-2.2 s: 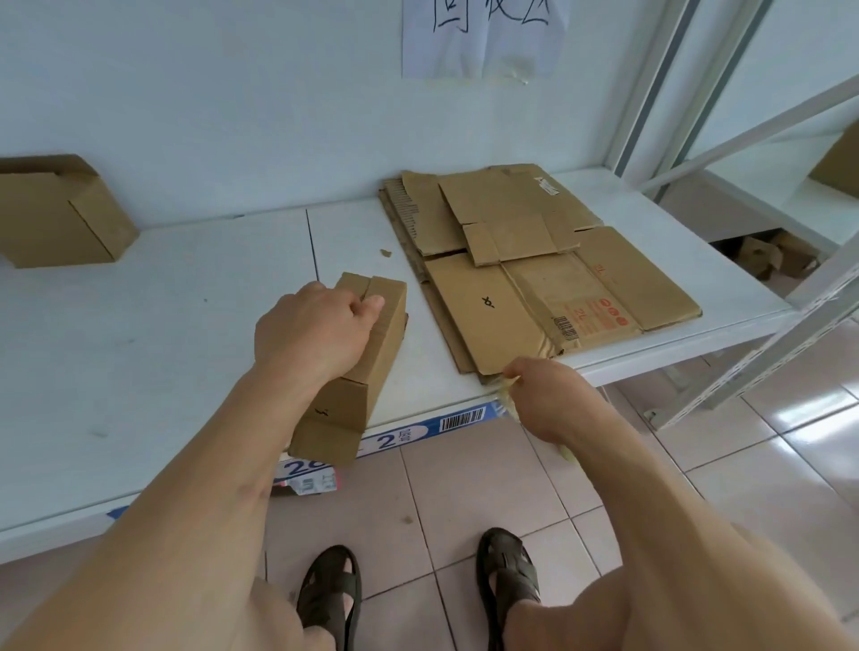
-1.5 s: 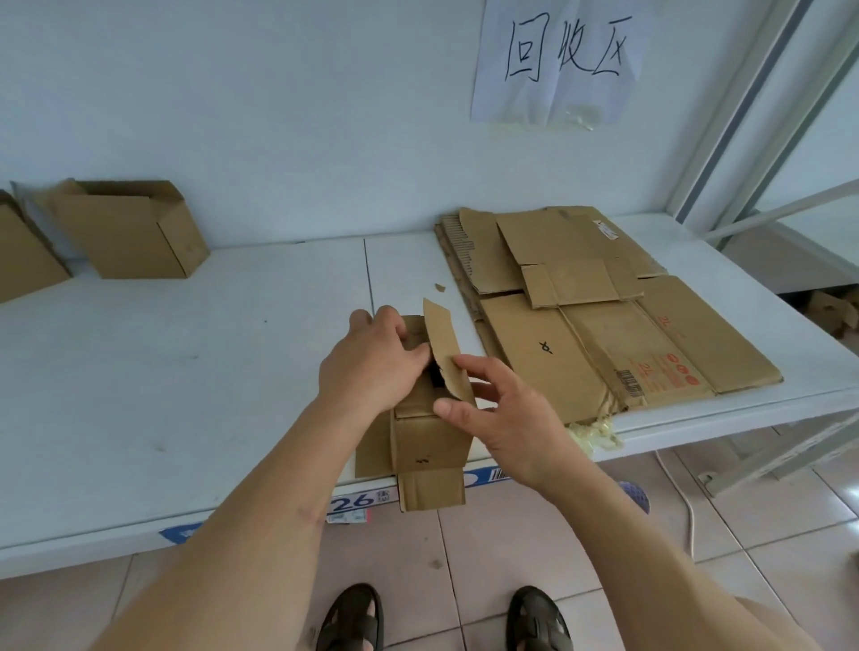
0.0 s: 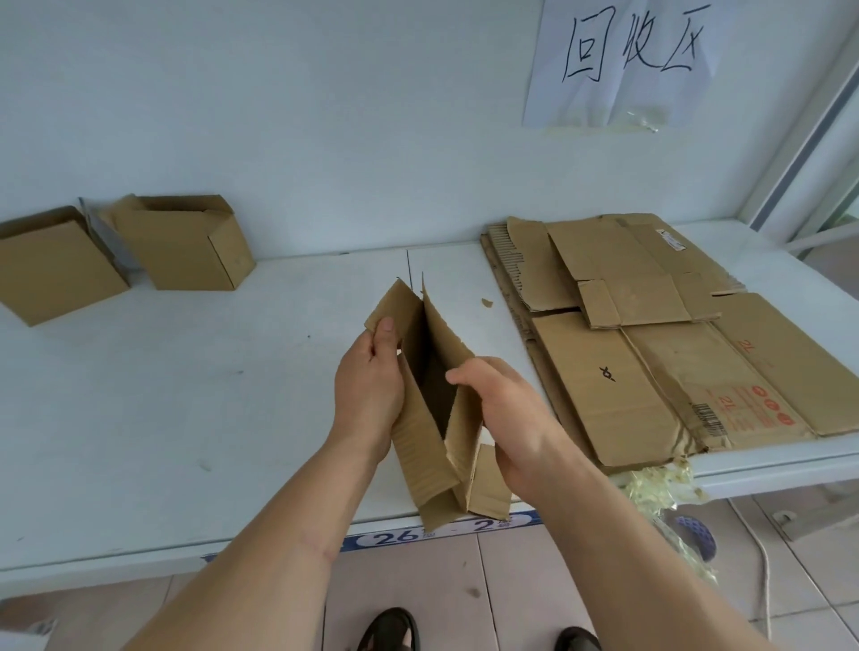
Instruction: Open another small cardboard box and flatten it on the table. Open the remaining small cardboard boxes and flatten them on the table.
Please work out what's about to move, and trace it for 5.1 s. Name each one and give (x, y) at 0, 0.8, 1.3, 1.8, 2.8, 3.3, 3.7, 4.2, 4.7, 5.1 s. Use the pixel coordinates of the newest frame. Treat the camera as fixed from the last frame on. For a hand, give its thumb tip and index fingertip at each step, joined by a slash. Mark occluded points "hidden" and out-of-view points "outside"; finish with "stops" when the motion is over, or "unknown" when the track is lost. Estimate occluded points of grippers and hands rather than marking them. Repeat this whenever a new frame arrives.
small cardboard box: (435, 403) (385, 393) (399, 417) (398, 421) (442, 374) (605, 261) (608, 275) (606, 267) stops
small cardboard box: (184, 243) (184, 243) (184, 243) (184, 243) (184, 243) (184, 243) (184, 243) (184, 243) (184, 243) (215, 263)
left hand: (382, 315)/(404, 336) (345, 349)/(364, 346) (347, 386)/(342, 357) (406, 363)/(403, 344) (398, 322)/(389, 324) (560, 236)/(550, 247) (554, 262)/(545, 271) (322, 256)/(317, 265) (92, 207)/(81, 230) (105, 233)/(126, 244)
right hand: (443, 372)/(441, 368) (407, 363)/(434, 367) (431, 394)/(466, 379) (400, 412)/(415, 372) (489, 328)/(505, 326) (644, 237)/(665, 245) (638, 262)/(663, 260) (388, 242)/(395, 240) (200, 251)/(239, 196) (201, 272)/(247, 227)

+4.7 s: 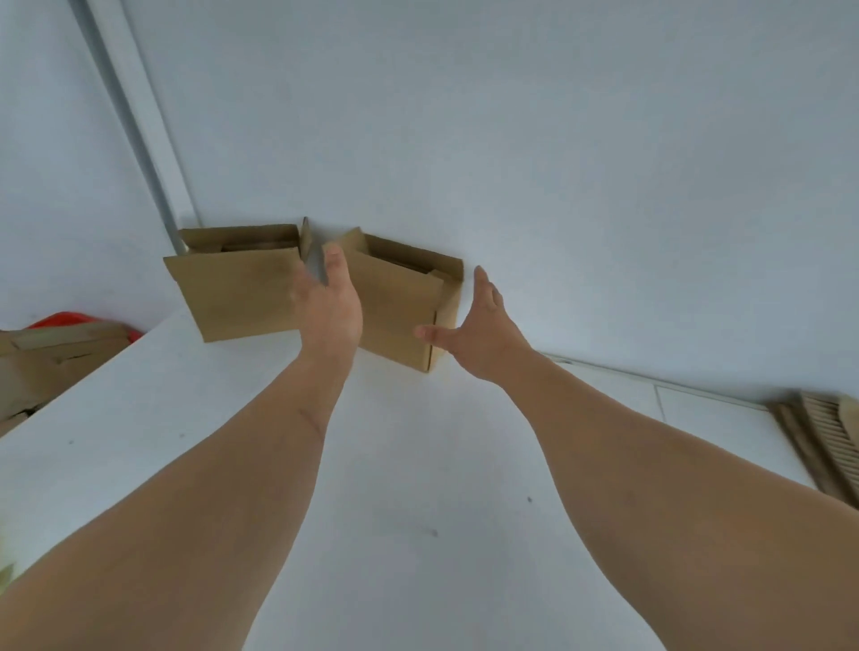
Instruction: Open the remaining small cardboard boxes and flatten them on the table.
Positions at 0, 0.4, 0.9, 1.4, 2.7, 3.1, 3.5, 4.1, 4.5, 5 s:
small cardboard box: (400, 301) (419, 333) (558, 596) (585, 609) (672, 643) outside outside (675, 627) (673, 622) (666, 616)
strip of clear packing tape: hidden hidden outside outside outside (775, 620) (786, 648) (765, 633) (757, 629) (751, 619)
left hand: (330, 245)/(299, 260) (337, 284)/(341, 293) (517, 533)/(502, 515) (534, 595)/(563, 588) outside outside outside outside outside outside/(707, 649)
right hand: (420, 326)/(480, 264) (425, 365)/(481, 309) outside outside/(775, 609) outside/(810, 605) outside/(787, 557) outside/(774, 614) (833, 618)/(765, 559) (826, 610)/(761, 553) (816, 608)/(757, 549)

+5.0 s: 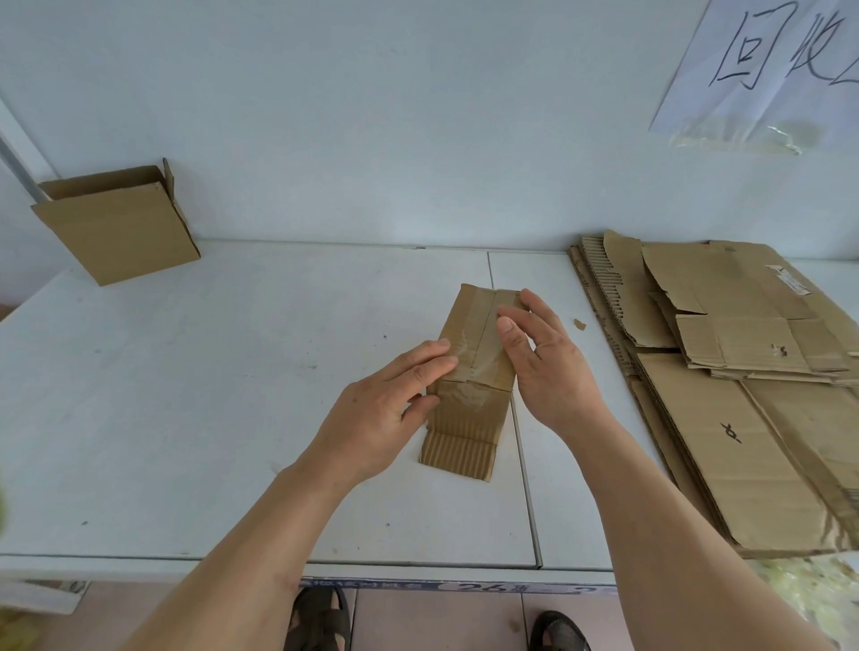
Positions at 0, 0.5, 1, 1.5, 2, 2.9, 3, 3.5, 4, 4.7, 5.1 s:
small cardboard box: (472, 378) (477, 380) (475, 379) (473, 380) (465, 385) (481, 375) (491, 376) (476, 407) (478, 411) (503, 404) (515, 406)
strip of clear packing tape: (478, 338) (483, 340) (482, 337) (478, 346) (471, 354) (480, 354) (511, 334) (488, 363) (507, 363) (604, 353) (578, 389)
left hand: (434, 399)/(451, 356) (448, 393)/(446, 378) (430, 397)/(439, 395) (443, 370)/(444, 376) (462, 378)/(442, 352) (515, 418)/(452, 391) (509, 421)/(455, 392) (472, 447)/(437, 410) (483, 434)/(440, 408) (485, 425)/(453, 404) (533, 421)/(482, 392)
right hand: (503, 319)/(493, 308) (504, 321)/(496, 308) (500, 323)/(501, 306) (485, 334)/(476, 335) (477, 348)/(467, 345) (511, 339)/(501, 346) (544, 316)/(532, 319) (503, 351)/(498, 348) (513, 357)/(509, 355) (612, 339)/(598, 345) (573, 372)/(575, 380)

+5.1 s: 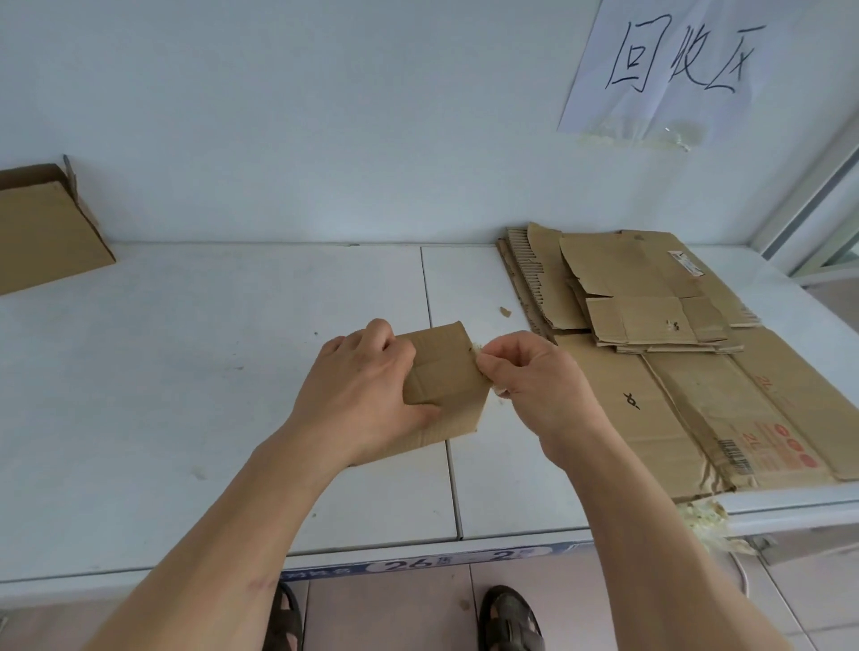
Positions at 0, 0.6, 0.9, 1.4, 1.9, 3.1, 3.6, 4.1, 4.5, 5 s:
small cardboard box: (429, 389) (510, 430) (584, 470) (558, 449) (496, 474) (466, 429) (464, 433) (449, 413) (405, 433) (419, 409)
strip of clear packing tape: (489, 369) (690, 462) (750, 523) (644, 519) hidden hidden hidden hidden hidden hidden
left hand: (446, 402)/(397, 378) (528, 452)/(476, 429) (599, 490)/(543, 459) (584, 458)/(524, 425) (547, 420)/(479, 415) (447, 313)/(438, 354) (393, 286)/(410, 331) (418, 392)/(349, 397) (393, 427)/(331, 409) (339, 333)/(345, 363)
right hand: (484, 354)/(486, 361) (690, 459)/(691, 460) (778, 530)/(758, 527) (664, 520)/(658, 514) (659, 458)/(642, 467) (479, 449)/(485, 378) (518, 400)/(495, 389) (520, 340)/(485, 385) (484, 348)/(467, 399) (483, 337)/(462, 369)

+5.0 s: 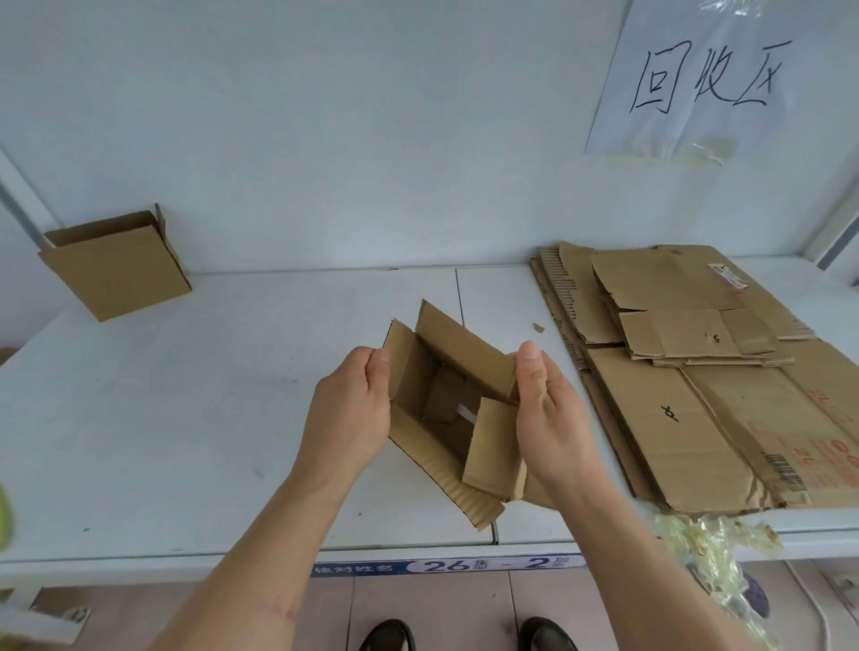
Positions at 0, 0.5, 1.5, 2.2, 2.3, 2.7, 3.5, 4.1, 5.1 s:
small cardboard box: (454, 413) (439, 431) (439, 464) (434, 441) (434, 450) (435, 452) (428, 446) (439, 440) (691, 315)
left hand: (382, 345)/(386, 372) (355, 351)/(379, 376) (381, 375)/(380, 393) (375, 371)/(365, 369) (382, 376)/(363, 364) (391, 394)/(365, 366) (415, 397)/(388, 371) (422, 391)/(378, 367) (660, 266)/(643, 277)
right hand: (510, 346)/(493, 377) (452, 449)/(423, 383) (503, 348)/(502, 396) (492, 358)/(491, 362) (486, 361)/(488, 354) (456, 382)/(483, 345) (420, 449)/(457, 405) (479, 411)/(504, 419) (762, 295)/(759, 303)

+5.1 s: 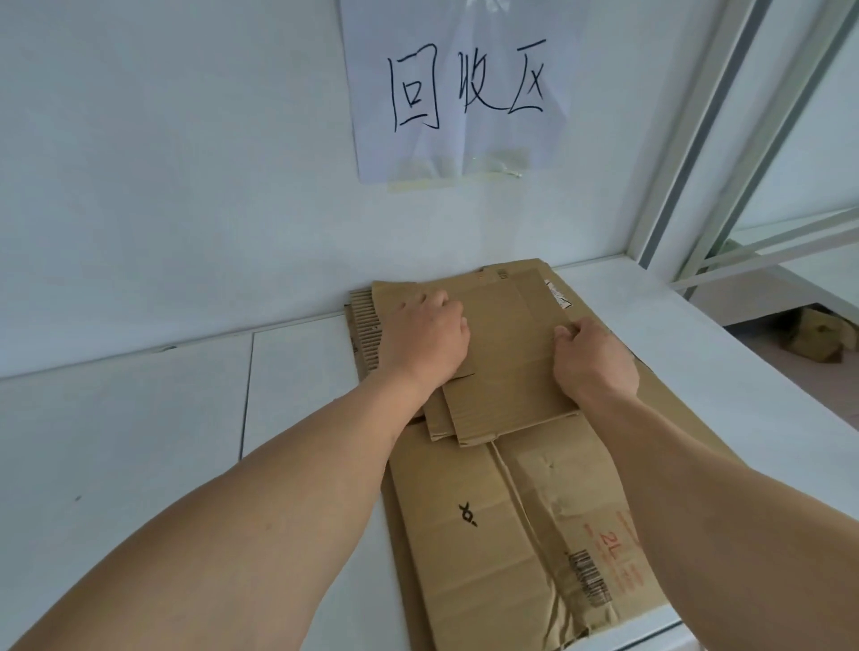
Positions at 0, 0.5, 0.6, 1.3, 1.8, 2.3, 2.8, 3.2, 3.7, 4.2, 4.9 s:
small cardboard box: outside outside outside outside outside outside (128, 580) (137, 581) (132, 578) (97, 584) outside
left hand: (455, 313)/(447, 323) (341, 350)/(334, 362) (252, 370)/(250, 379) outside outside outside outside outside/(26, 585) outside/(13, 590) outside outside
right hand: (569, 327)/(573, 330) (434, 329)/(447, 320) (337, 348)/(348, 339) outside outside outside (82, 581)/(165, 498) (61, 581)/(171, 501) outside/(130, 598) outside outside

